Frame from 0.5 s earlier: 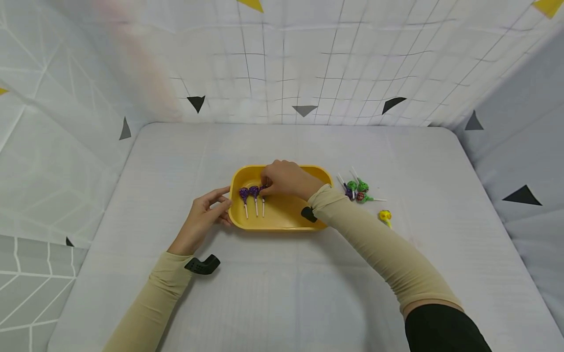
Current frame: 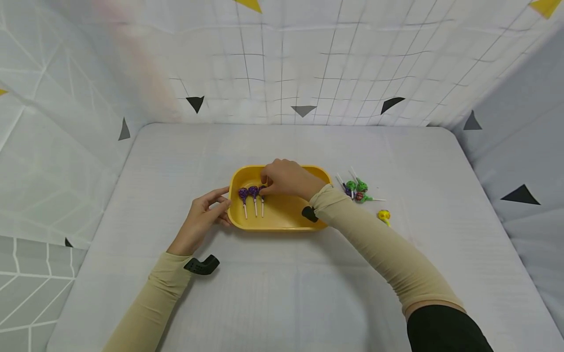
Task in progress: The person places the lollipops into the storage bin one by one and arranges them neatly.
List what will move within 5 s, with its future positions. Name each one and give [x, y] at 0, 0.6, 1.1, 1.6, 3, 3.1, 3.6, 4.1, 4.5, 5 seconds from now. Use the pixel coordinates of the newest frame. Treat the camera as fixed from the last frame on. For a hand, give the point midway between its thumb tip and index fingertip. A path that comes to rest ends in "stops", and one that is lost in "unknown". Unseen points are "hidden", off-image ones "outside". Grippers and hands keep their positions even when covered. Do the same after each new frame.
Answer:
purple lollipop: [345, 190] [345, 190] [345, 190] [345, 190] [362, 197] [361, 196] [352, 205] [346, 207] stops
right hand: [268, 191] [275, 184] [292, 179] [322, 171] [370, 201] [371, 202] [365, 201] [354, 204] stops

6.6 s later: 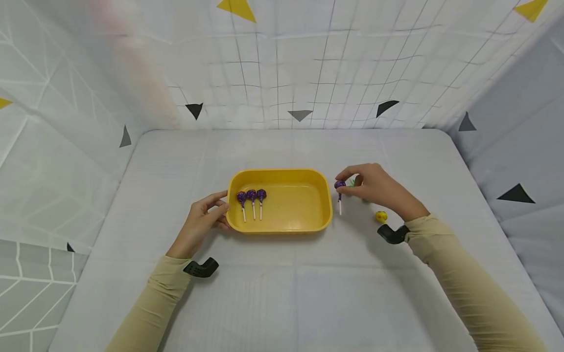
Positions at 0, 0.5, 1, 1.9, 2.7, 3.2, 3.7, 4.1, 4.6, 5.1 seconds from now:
purple lollipop: [340, 194] [330, 190] [316, 189] [292, 192] [273, 200] stops
right hand: [343, 188] [333, 185] [319, 184] [295, 188] [275, 193] stops

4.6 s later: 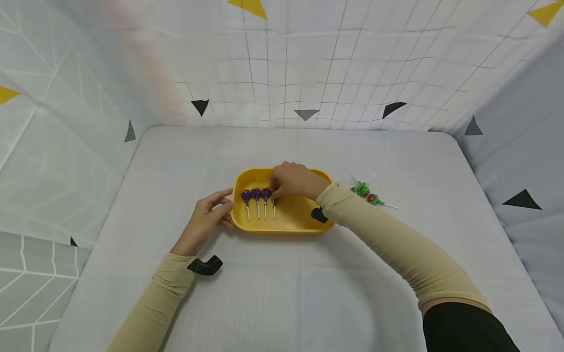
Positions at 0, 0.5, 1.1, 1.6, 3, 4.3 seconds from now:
right hand: [278, 196] [278, 194] [278, 195] [277, 194] [320, 181] [384, 205]

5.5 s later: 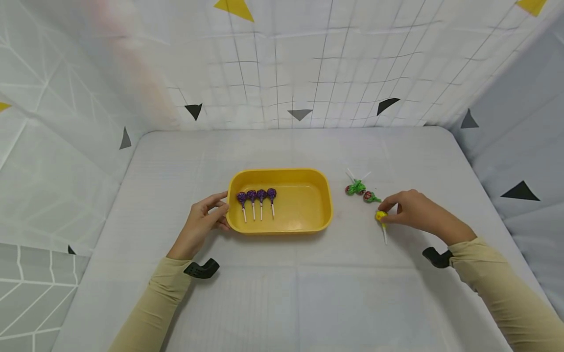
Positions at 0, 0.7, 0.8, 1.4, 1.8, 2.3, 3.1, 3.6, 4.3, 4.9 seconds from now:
yellow lollipop: [382, 223] [382, 223] [382, 222] [379, 217] [373, 210] [361, 202] [336, 194] [324, 194] [307, 193] [293, 195]
right hand: [386, 218] [385, 219] [385, 218] [382, 212] [375, 205] [364, 197] [341, 191] [328, 190] [311, 189] [299, 189]

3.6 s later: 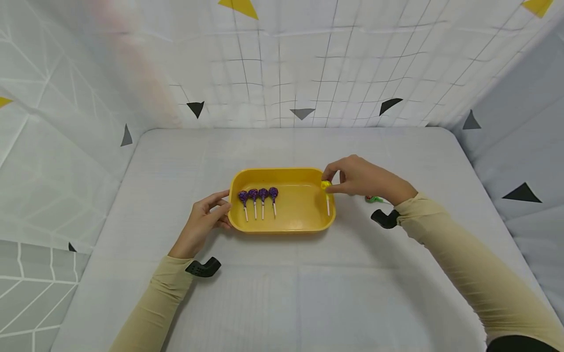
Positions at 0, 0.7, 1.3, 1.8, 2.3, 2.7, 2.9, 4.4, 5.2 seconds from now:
yellow lollipop: [327, 194] [310, 192] [295, 194] [289, 196] [286, 199] stops
right hand: [331, 190] [314, 188] [301, 188] [293, 190] [289, 192] [289, 192] [291, 192] [307, 177] [343, 176]

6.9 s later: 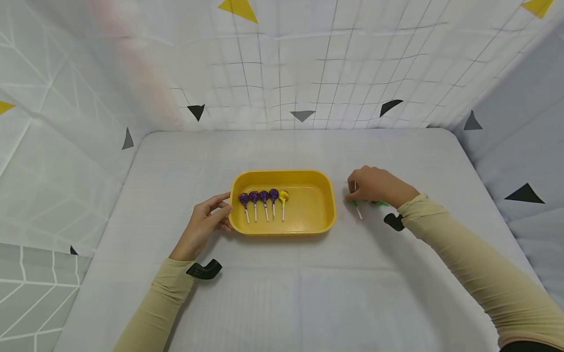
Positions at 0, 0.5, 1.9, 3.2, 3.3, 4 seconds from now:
green and red lollipop: [354, 202] [350, 207] [350, 196] [327, 185] [324, 185] [311, 193]
right hand: [356, 200] [353, 205] [355, 194] [332, 181] [328, 182] [314, 190]

